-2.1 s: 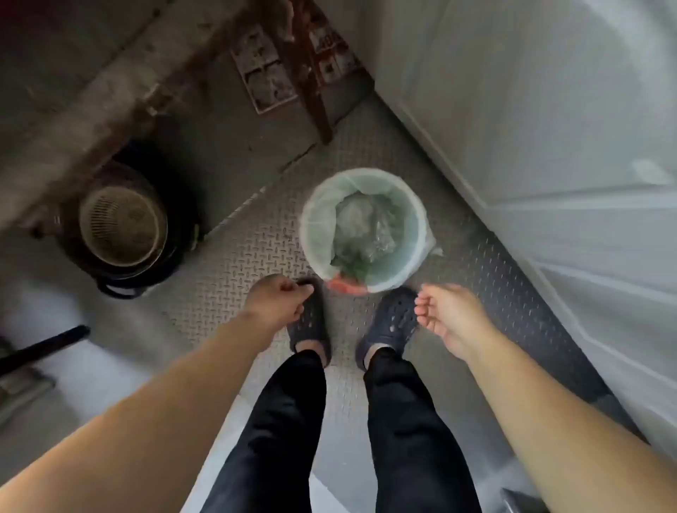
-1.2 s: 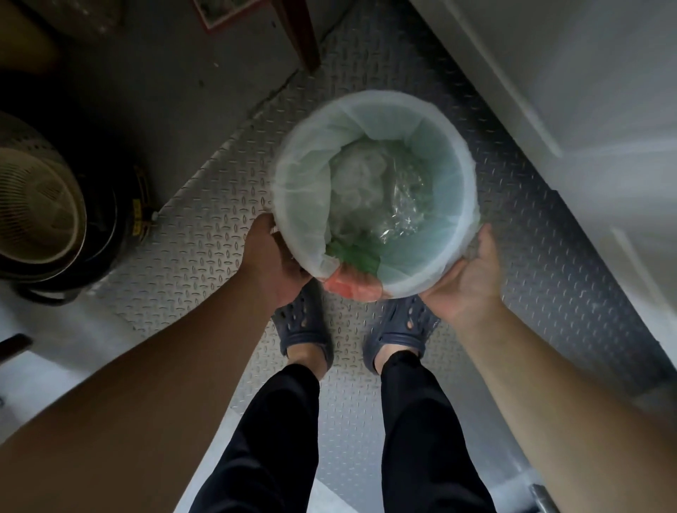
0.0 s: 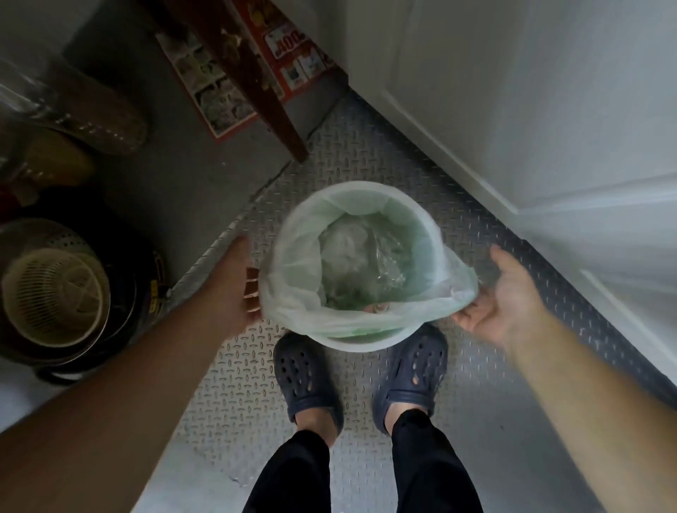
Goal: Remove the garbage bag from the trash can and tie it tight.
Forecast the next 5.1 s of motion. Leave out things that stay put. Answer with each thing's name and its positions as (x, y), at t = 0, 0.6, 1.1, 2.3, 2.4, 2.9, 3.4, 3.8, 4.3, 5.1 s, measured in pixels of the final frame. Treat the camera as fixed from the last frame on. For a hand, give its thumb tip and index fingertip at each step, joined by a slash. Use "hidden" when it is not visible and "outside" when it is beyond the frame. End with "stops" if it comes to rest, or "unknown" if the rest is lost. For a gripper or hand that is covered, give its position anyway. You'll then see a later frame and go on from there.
translucent white-green garbage bag: (362, 262) (359, 258) (360, 262) (352, 256) (351, 251) (355, 257) (349, 250) (343, 251) (332, 251) (341, 245)
left hand: (250, 235)/(274, 275) (288, 228)/(290, 232) (236, 197)/(231, 211) (292, 251)/(295, 252) (293, 224)/(295, 213) (238, 237)/(249, 218) (233, 211)/(249, 212) (299, 195)/(307, 190) (327, 181)/(326, 181) (352, 190)/(363, 156)
right hand: (480, 248)/(458, 277) (429, 239)/(426, 240) (473, 238)/(475, 242) (413, 256)/(416, 232) (418, 243)/(410, 235) (467, 242)/(468, 238) (418, 208)/(429, 220) (344, 199)/(342, 222) (314, 213)/(319, 202) (345, 208)/(339, 204)

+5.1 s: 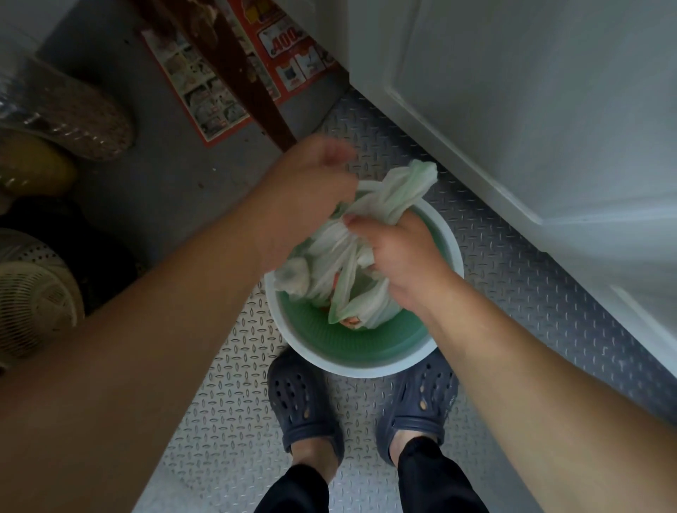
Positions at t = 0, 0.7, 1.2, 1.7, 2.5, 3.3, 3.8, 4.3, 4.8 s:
translucent white-green garbage bag: (341, 264) (367, 265) (364, 262) (362, 260) (359, 262) (357, 260) (344, 260) (334, 246) (314, 266)
left hand: (354, 199)/(367, 158) (353, 231)/(361, 232) (350, 240)/(368, 245) (365, 257)/(364, 262) (354, 234)/(359, 244) (322, 224)/(326, 250) (264, 228)/(266, 253) (316, 236)/(331, 242) (247, 400)/(240, 436)
right hand: (346, 219)/(339, 214) (377, 231)/(362, 222) (392, 177)/(347, 228) (382, 193)/(354, 221) (371, 244)/(380, 236) (392, 248)/(408, 264) (439, 275)/(452, 295) (318, 252)/(321, 220) (359, 257)/(359, 265)

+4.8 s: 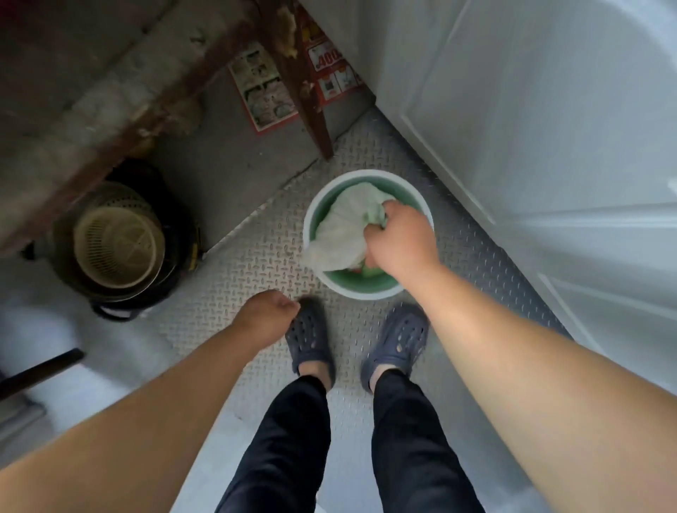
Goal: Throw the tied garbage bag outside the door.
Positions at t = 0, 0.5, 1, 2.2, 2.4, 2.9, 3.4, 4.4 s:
translucent white-green garbage bag: (347, 227) (357, 301) outside hidden hidden outside outside outside
left hand: (297, 301)/(292, 319) outside outside outside outside outside outside outside
right hand: (372, 226)/(371, 230) (416, 340)/(419, 297) outside unknown

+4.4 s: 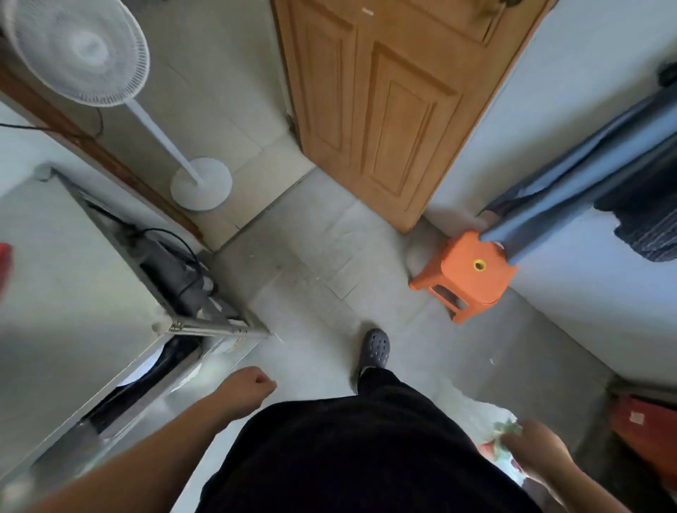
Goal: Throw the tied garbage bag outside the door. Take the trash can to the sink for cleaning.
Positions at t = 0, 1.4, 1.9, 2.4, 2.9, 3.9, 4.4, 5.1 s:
translucent white-green garbage bag: (481, 425) (322, 202) (315, 186) (319, 187) (314, 186) stops
left hand: (272, 383)/(266, 393) (271, 233)/(274, 238) (290, 242)/(293, 246) (292, 244)/(295, 247) (288, 242)/(292, 245) (258, 221)/(263, 228) (220, 203)/(228, 211) (309, 273)/(319, 266)
right hand: (507, 443)/(510, 444) (310, 169)/(312, 167) (312, 162)/(313, 161) (320, 172)/(321, 165) (312, 169)/(313, 162) (294, 172)/(300, 168) (295, 131)/(304, 131) (267, 137)/(268, 129)

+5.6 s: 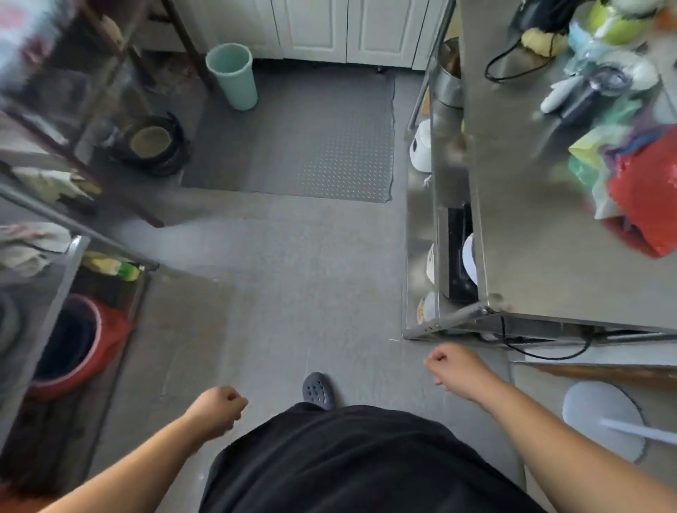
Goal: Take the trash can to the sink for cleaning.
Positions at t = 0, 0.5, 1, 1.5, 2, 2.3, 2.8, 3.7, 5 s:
green plastic trash can: (233, 74) (233, 74) (233, 74) (233, 74) (233, 74) (233, 74) (233, 74) (235, 76) (201, 38)
left hand: (238, 403)/(237, 416) (227, 314)/(227, 323) (227, 191)/(230, 196) (196, 133)/(193, 132) (191, 43)/(192, 47) (214, 8)/(214, 10) (198, 10)/(197, 7) (229, 72)/(231, 83) (196, 30)/(204, 33)
right hand: (428, 365)/(438, 377) (417, 323)/(423, 328) (376, 157)/(379, 155) (322, 89)/(325, 86) (326, 52)/(327, 42) outside outside (257, 62)/(261, 60) outside

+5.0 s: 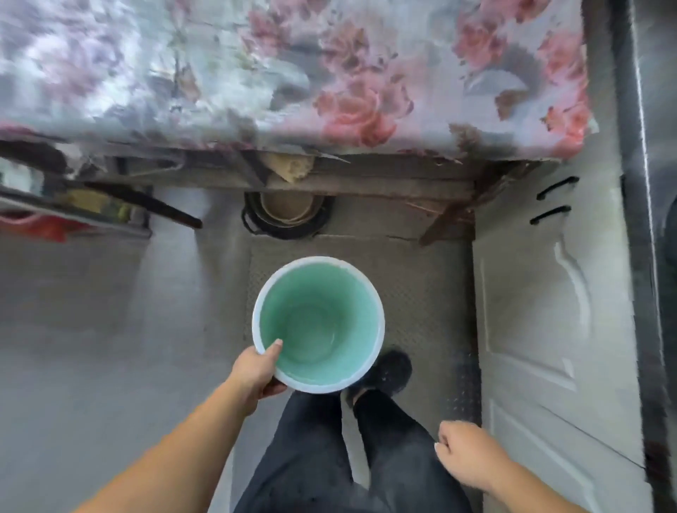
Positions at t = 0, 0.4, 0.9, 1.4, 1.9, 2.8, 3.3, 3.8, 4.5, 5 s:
green plastic trash can: (318, 325) (164, 382) outside outside outside outside outside outside outside outside
left hand: (279, 342)/(281, 355) (110, 428)/(121, 437) outside outside outside outside outside outside outside outside
right hand: (438, 440)/(448, 451) (382, 415)/(398, 420) (206, 337)/(223, 336) (127, 236)/(135, 231) outside outside outside outside outside outside

